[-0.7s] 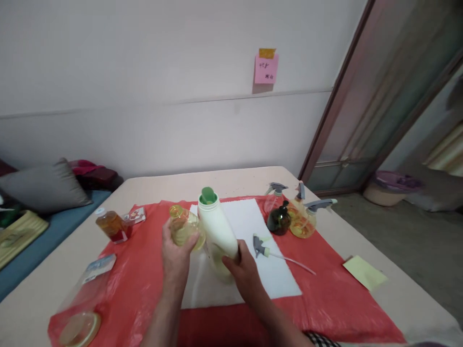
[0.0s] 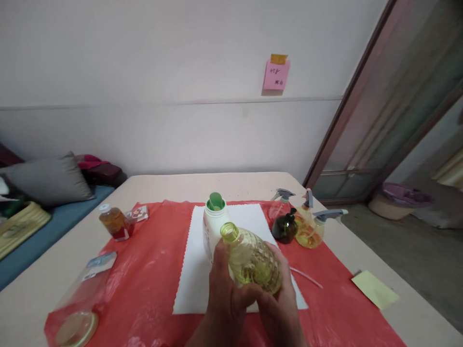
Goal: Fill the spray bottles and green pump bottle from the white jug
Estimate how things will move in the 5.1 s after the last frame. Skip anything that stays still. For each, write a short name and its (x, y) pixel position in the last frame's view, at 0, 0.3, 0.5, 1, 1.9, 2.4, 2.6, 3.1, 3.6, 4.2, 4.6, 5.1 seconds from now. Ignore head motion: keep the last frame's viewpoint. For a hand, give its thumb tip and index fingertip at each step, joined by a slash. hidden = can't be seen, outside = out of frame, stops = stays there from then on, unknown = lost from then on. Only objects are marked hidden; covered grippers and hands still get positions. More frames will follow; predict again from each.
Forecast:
white jug with green spout: (214, 231) (219, 241) (217, 242) (217, 242) (215, 242) (207, 245) (207, 245) (204, 246) (218, 239) (216, 229) (206, 217) (217, 217)
clear yellow spray bottle: (252, 259) (257, 235) (252, 229) (245, 217) (236, 203) (224, 191) (217, 185) (226, 190) (266, 219) (282, 218) (279, 218) (277, 218)
left hand: (254, 283)/(233, 238) (205, 230)/(199, 223) (214, 229)/(201, 218) (221, 229)/(200, 212) (220, 231)/(200, 211) (203, 224)/(190, 212) (200, 223)/(191, 212) (198, 225)/(194, 218) (240, 264)/(230, 255) (226, 253)/(220, 245) (209, 239)/(205, 228) (224, 240)/(219, 232)
right hand: (260, 290)/(264, 244) (252, 252)/(273, 227) (247, 239)/(267, 214) (238, 230)/(255, 197) (227, 215)/(242, 178) (214, 202)/(222, 169) (204, 195)/(215, 158) (213, 195)/(232, 163) (279, 218)/(275, 210) (303, 221)/(285, 217) (299, 222)/(282, 219) (297, 223)/(279, 220)

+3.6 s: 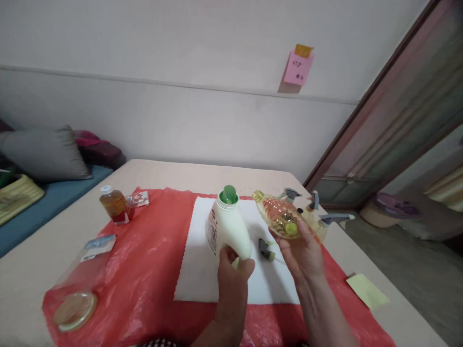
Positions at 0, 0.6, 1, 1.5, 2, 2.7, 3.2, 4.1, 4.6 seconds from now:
white jug with green spout: (229, 231) (225, 221) (214, 209) (226, 209) (235, 211) stops
clear yellow spray bottle: (279, 216) (295, 216) (291, 217) (289, 216) (288, 221) (248, 244) (248, 266) (255, 266) (254, 263)
grey spray head with tube: (265, 251) (265, 251) (265, 251) (265, 251) (265, 251) (265, 247) (324, 221) (278, 229) (285, 232)
left hand: (249, 258)/(237, 249) (234, 246)/(228, 238) (217, 231)/(212, 219) (233, 233)/(227, 224) (242, 234)/(227, 224) (266, 257)/(240, 229) (247, 285)/(241, 252) (253, 285)/(246, 248) (249, 275)/(245, 243)
right hand: (296, 217)/(290, 208) (317, 222)/(297, 216) (313, 222)/(294, 218) (311, 223)/(290, 218) (310, 229)/(289, 221) (269, 252)/(271, 250) (316, 223)/(307, 226) (285, 241)/(275, 232) (283, 246)/(276, 235)

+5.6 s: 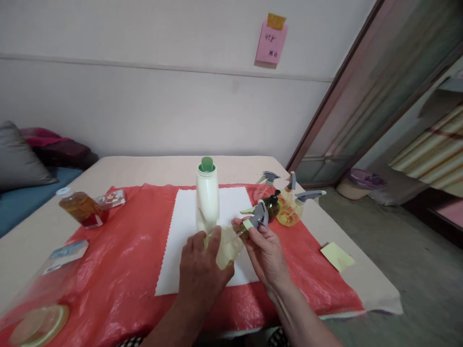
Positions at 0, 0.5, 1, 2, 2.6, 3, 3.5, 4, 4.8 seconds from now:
clear yellow spray bottle: (227, 246) (231, 250) (249, 256) (248, 245) (251, 258) (243, 255) (198, 240) (172, 203) hidden
grey spray head with tube: (257, 216) (262, 218) (281, 208) (287, 208) (283, 212) (276, 216) (179, 200) (151, 188) hidden
left hand: (222, 253)/(219, 227) (231, 256)/(224, 232) (231, 242)/(241, 246) (249, 266)/(227, 234) (250, 275)/(236, 235) (256, 291)/(233, 235) (202, 245)/(191, 218) (175, 199)/(163, 198) unknown
right hand: (250, 227)/(248, 218) (248, 224)/(250, 224) (275, 218)/(271, 218) (275, 217)/(270, 214) (271, 223)/(265, 223) (264, 226)/(260, 221) (243, 240)/(237, 221) (248, 219)/(239, 219) (256, 215)/(250, 217)

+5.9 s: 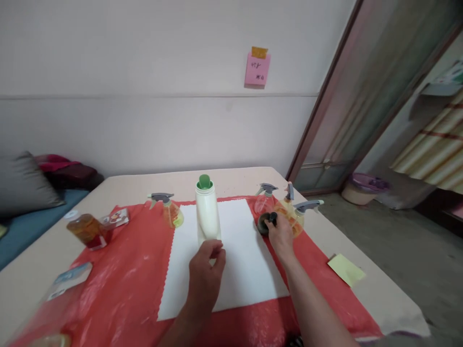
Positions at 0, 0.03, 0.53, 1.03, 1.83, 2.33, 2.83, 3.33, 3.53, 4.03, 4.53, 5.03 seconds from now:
dark green pump bottle: (265, 225) (265, 226) (251, 259) (262, 286) (281, 306) (257, 282) (264, 317) (217, 287) (206, 260) (221, 248) (237, 200) (235, 184)
black pump head with tube: (273, 218) (273, 216) (269, 229) (280, 233) (292, 246) (271, 233) (294, 235) (263, 227) (240, 238) (238, 242) (237, 247) (237, 247)
left hand: (222, 249)/(222, 246) (223, 250)/(223, 247) (263, 288)/(239, 240) unknown
right hand: (267, 219)/(267, 216) (267, 218)/(268, 216) (264, 239)/(261, 228) (286, 240)/(271, 231) (301, 252)/(284, 244) (271, 244)/(263, 232) (303, 244)/(284, 233) (258, 229)/(259, 231) (243, 246)/(242, 241) (244, 241)/(225, 233) (233, 204)/(245, 188) (223, 186)/(238, 170)

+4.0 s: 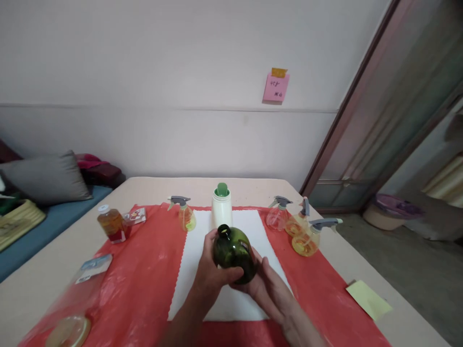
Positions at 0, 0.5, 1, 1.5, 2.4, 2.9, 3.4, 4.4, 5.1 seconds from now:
white jug with green spout: (221, 215) (219, 223) (219, 223) (219, 223) (220, 224) stops
dark green pump bottle: (234, 255) (247, 209) (244, 193) (239, 186) (219, 178) (213, 175) (233, 182) (241, 262) (246, 265)
black pump head with tube: (250, 253) (248, 257) (248, 257) (248, 257) (248, 257) (248, 257) (248, 257) (294, 221) (262, 240)
left hand: (243, 270)/(221, 230) (222, 245)/(219, 242) (225, 251)/(223, 247) (225, 250)/(224, 249) stops
right hand: (260, 250)/(240, 241) (252, 213)/(262, 199) (243, 195)/(256, 181) (235, 190)/(251, 171) (221, 189)/(223, 163) (206, 176)/(216, 161) (230, 183)/(245, 165) (282, 226)/(281, 227) (258, 248)/(258, 235)

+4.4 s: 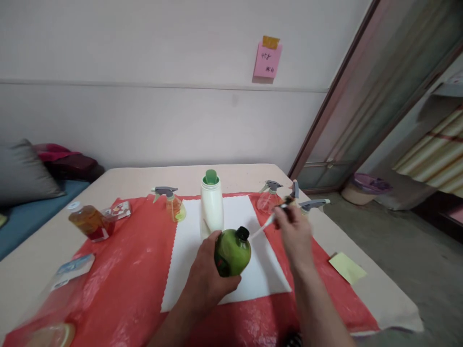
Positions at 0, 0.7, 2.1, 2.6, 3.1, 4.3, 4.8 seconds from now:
dark green pump bottle: (232, 253) (237, 254) (160, 227) stops
black pump head with tube: (285, 205) (254, 227) (154, 210) stops
clear yellow spray bottle: (291, 225) (291, 225) (291, 225) (291, 225) (295, 222) (281, 276) (266, 269)
grey spray head with tube: (314, 204) (314, 204) (314, 204) (314, 204) (315, 203) (329, 216) (330, 223)
left hand: (234, 272)/(218, 231) (235, 274)/(222, 233) (170, 232)/(150, 225) (169, 223)/(132, 220) (209, 233)/(173, 218) (255, 276)/(251, 246) (252, 284)/(247, 249)
right hand: (273, 211)/(272, 212) (250, 237)/(250, 224) (287, 220)/(290, 207) (373, 224)/(387, 223) (300, 210)/(303, 206) (316, 226)/(298, 219) (309, 231)/(303, 221)

